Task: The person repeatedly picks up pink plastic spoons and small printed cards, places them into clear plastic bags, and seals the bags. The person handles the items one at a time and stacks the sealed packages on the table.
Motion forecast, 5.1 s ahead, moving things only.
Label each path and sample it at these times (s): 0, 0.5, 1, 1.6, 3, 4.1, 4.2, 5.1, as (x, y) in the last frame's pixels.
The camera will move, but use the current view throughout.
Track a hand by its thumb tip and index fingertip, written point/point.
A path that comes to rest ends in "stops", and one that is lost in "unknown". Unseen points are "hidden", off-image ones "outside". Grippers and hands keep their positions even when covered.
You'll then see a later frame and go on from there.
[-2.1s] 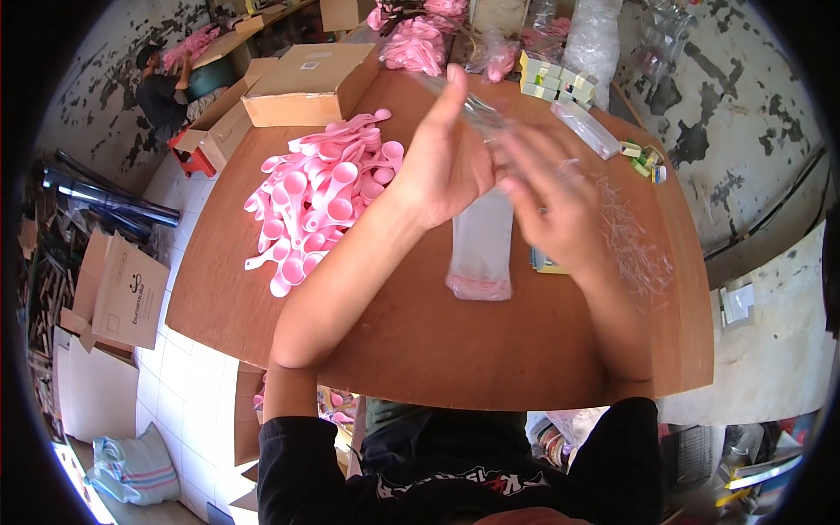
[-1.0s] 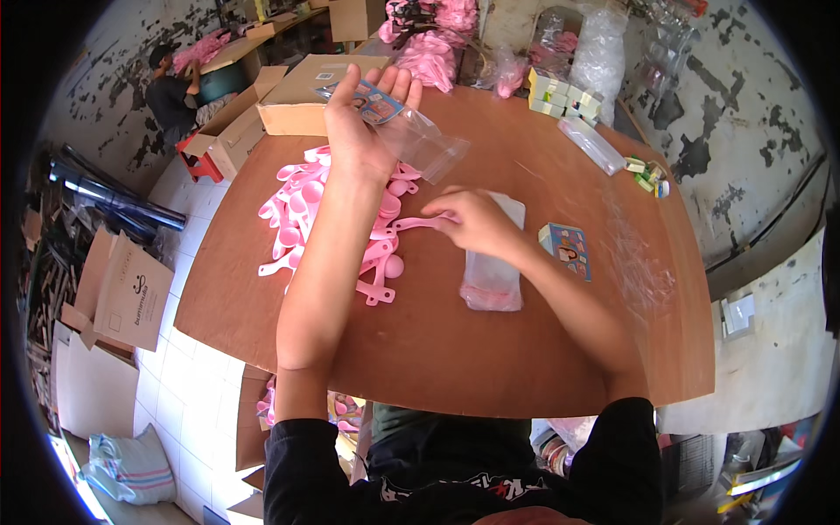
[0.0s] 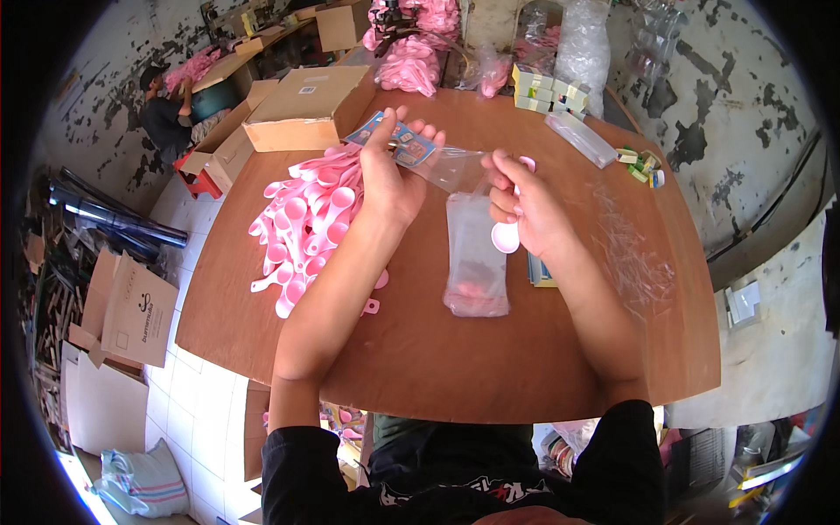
clear plastic bag: (430, 157) (408, 153) (430, 155) (466, 173) (505, 231) (519, 185) (506, 189) (501, 175)
blue printed card with yellow back: (398, 140) (375, 138) (397, 146) (449, 174) (486, 260) (495, 223) (483, 230) (497, 215)
pink plastic spoon: (513, 210) (491, 165) (459, 160) (478, 167) (508, 240) (512, 204) (503, 203) (499, 181)
left hand: (383, 112)/(404, 111) (357, 111)/(375, 110) (383, 117)/(402, 119) (437, 136)/(464, 160) (508, 182)/(517, 187) (490, 169)/(507, 141) (487, 168)/(503, 138) (509, 183)/(498, 128)
right hand: (501, 152)/(487, 168) (532, 138)/(515, 159) (501, 160)/(485, 156) (510, 161)/(502, 161) (532, 185)/(540, 180) (634, 204)/(630, 205) (647, 199)/(649, 194) (537, 138)/(524, 128)

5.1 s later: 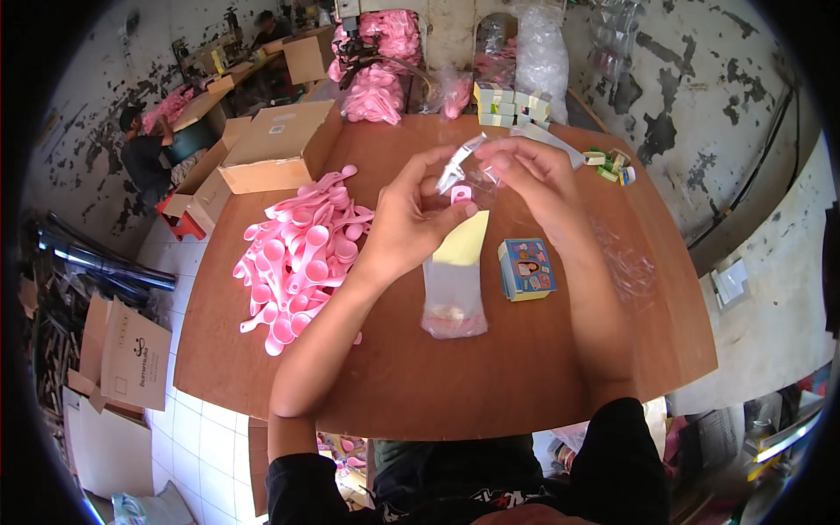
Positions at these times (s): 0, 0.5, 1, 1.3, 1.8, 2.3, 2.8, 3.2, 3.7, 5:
clear plastic bag: (462, 199) (460, 199) (461, 209) (462, 214) (465, 218) (465, 231) (419, 225) (336, 513) hidden hidden
blue printed card with yellow back: (462, 239) (461, 230) (461, 237) (457, 246) (466, 237) (464, 244) (414, 242) hidden hidden hidden
pink plastic spoon: (461, 206) (459, 196) (456, 193) (458, 196) (458, 182) (458, 185) (411, 169) hidden hidden hidden
clear plastic bag: hidden hidden hidden hidden hidden hidden hidden hidden (456, 291) (441, 282)
left hand: (471, 206)/(455, 154) (444, 176)/(454, 170) (442, 171)/(455, 168) (447, 177)/(454, 170) (432, 170)/(443, 158) (420, 174)/(436, 174) (395, 207)/(388, 157) (317, 509)/(332, 491) (346, 472)/(350, 454) (424, 297)/(448, 275)
right hand: (490, 160)/(479, 151) (476, 179)/(472, 175) (485, 171)/(475, 166) (501, 158)/(487, 159) (495, 171)/(484, 162) (503, 179)/(489, 180) (518, 183)/(522, 145) (634, 342)/(632, 307) (572, 410)/(563, 389) (461, 295)/(467, 292)

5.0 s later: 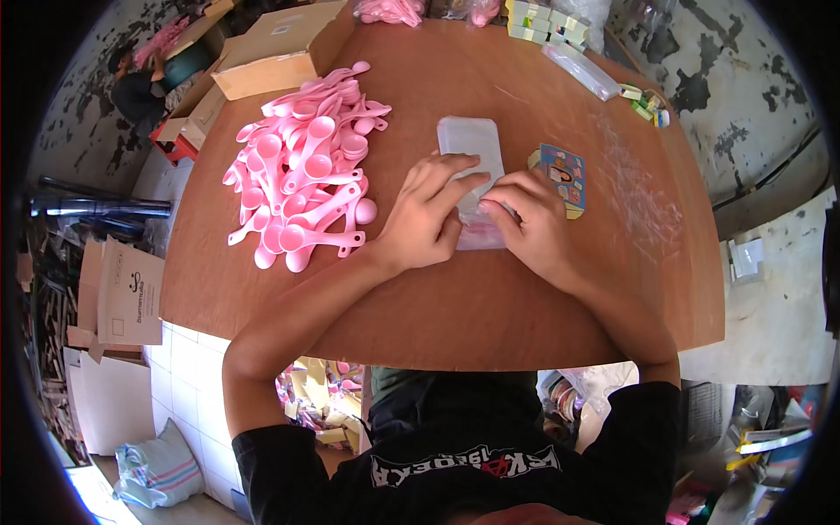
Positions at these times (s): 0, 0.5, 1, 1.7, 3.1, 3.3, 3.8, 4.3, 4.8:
clear plastic bag: (472, 181) (456, 182) (434, 140) (422, 139) (416, 154) (408, 154) (411, 140) (436, 164) (450, 166)
blue printed card with yellow back: (563, 172) (563, 172) (556, 174) (537, 142) (492, 208) (476, 198) (467, 206) (462, 197) (462, 178)
stack of blue printed cards: (560, 179) (560, 179) (555, 181) (542, 148) stops
stack of clear plastic bags: (472, 181) (472, 181) (472, 181) (468, 180) (462, 131) stops
left hand: (445, 201)/(477, 176) (479, 178)/(447, 140) (460, 176)/(434, 137) (445, 168)/(415, 132) (446, 170)/(396, 132) (449, 172)/(393, 130) (447, 166)/(395, 125) (451, 172)/(399, 132) (462, 186)/(413, 135)
right hand: (488, 203)/(495, 200) (500, 205)/(504, 190) (551, 221)/(565, 168) (483, 252)/(470, 211) (517, 207)/(512, 203) (501, 201)/(494, 198) (487, 205)/(482, 201) (487, 199)/(479, 197) (485, 199)/(497, 171)

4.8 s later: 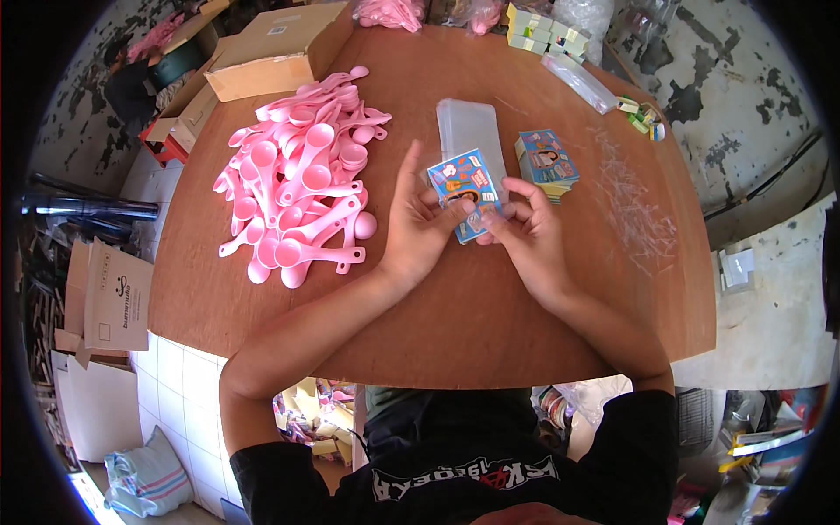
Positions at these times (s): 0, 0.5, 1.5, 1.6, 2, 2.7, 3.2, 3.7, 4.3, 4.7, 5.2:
clear plastic bag: (457, 181) (455, 186) (466, 222) (469, 223) (462, 210) (464, 230) (455, 236) (437, 199) (435, 197) (432, 202) (441, 183)
blue printed card with yellow back: (467, 193) (468, 193) (454, 210) (454, 210) (438, 193) (435, 209) (420, 190) (405, 171) (408, 171) (406, 172) (421, 179)
pink plastic spoon: hidden hidden (322, 183) (322, 183) (322, 183) (334, 180) (310, 183) (511, 271) (441, 204) (439, 206) (439, 178)
left hand: (466, 201)/(416, 146) (460, 194)/(401, 147) (464, 198)/(479, 179) (467, 201)/(481, 179) (458, 193)/(480, 173) (423, 156)/(448, 160) (419, 157)/(445, 159) (402, 144)/(431, 144) (407, 148)/(440, 152) (404, 147)/(437, 155) (395, 143)/(437, 153)
right hand: (489, 215)/(501, 186) (491, 220)/(501, 186) (479, 229)/(472, 240) (478, 231)/(475, 245) (483, 235)/(492, 229) (367, 186)/(358, 173) (382, 169)/(378, 163) (564, 284)/(555, 280) (474, 216)/(470, 192) (482, 263)/(455, 229) (477, 196)/(471, 184)

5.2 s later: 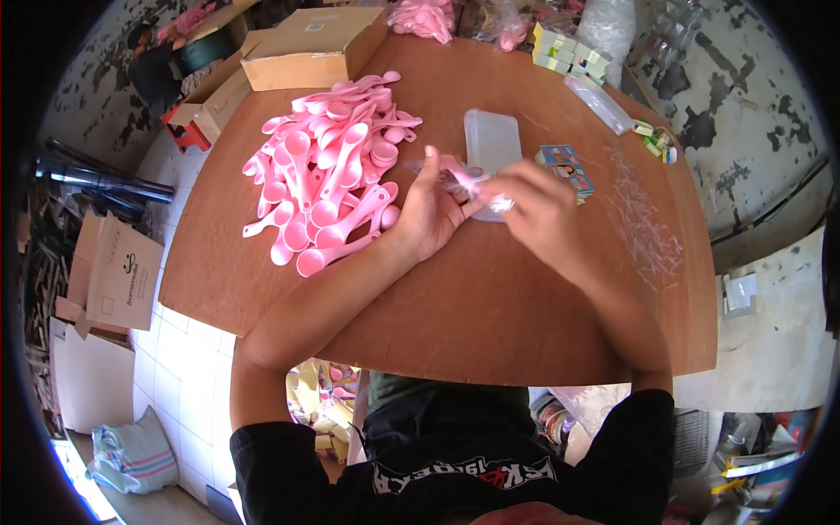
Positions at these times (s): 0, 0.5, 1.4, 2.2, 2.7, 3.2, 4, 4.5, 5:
clear plastic bag: (466, 186) (544, 179) (588, 185) (555, 208) (561, 196) (553, 202) (563, 148) (545, 138) (545, 126)
blue printed card with yellow back: (449, 180) (513, 193) (568, 203) (525, 230) (536, 219) (526, 222) (529, 184) (535, 176) (533, 168)
pink plastic spoon: (466, 180) (558, 194) (614, 201) (587, 219) (601, 206) (583, 212) (584, 161) (584, 141) (577, 117)
left hand: (425, 146)/(463, 159) (435, 153)/(439, 139) (584, 136)/(590, 135) (560, 170)/(575, 152) (575, 159)/(587, 146) (556, 166)/(567, 153) (548, 112)/(559, 95) (570, 145)/(551, 51) (558, 122)/(550, 80)
right hand: (499, 200)/(495, 188) (557, 137)/(545, 129) (606, 138)/(615, 123) (606, 149)/(605, 138) (601, 152)/(605, 138) (598, 149)/(602, 148) (645, 160)/(644, 144) (581, 107)/(576, 102) (580, 109)/(568, 100)

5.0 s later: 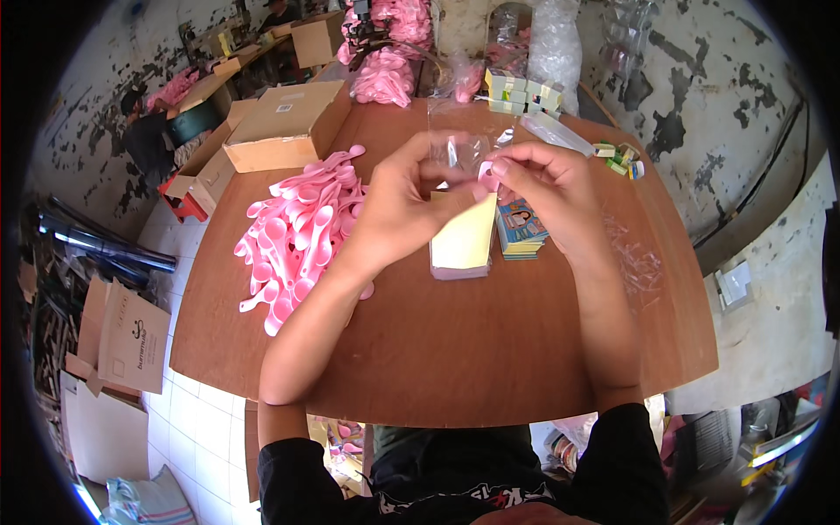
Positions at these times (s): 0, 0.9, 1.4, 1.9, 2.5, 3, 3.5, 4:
clear plastic bag: (469, 190) (451, 224) (429, 249) hidden hidden hidden hidden hidden
blue printed card with yellow back: (463, 231) (444, 238) (421, 263) hidden hidden hidden hidden hidden
pink plastic spoon: (486, 180) (478, 189) (461, 210) hidden hidden hidden hidden hidden
clear plastic bag: hidden hidden hidden (456, 226) (456, 226) (456, 227) (460, 196) (428, 187)
left hand: (477, 185)/(469, 144) (418, 172)/(438, 168) (398, 259)/(406, 208) (330, 458)/(338, 445) (428, 301)/(447, 290) (447, 244)/(451, 200) (460, 194)/(435, 194) (440, 180)/(459, 185)
right hand: (498, 166)/(489, 159) (507, 186)/(489, 180) (500, 201)/(502, 143) (512, 174)/(506, 156) (462, 241)/(462, 235) (484, 235)/(480, 231) (504, 189)/(506, 186) (464, 219)/(463, 212)

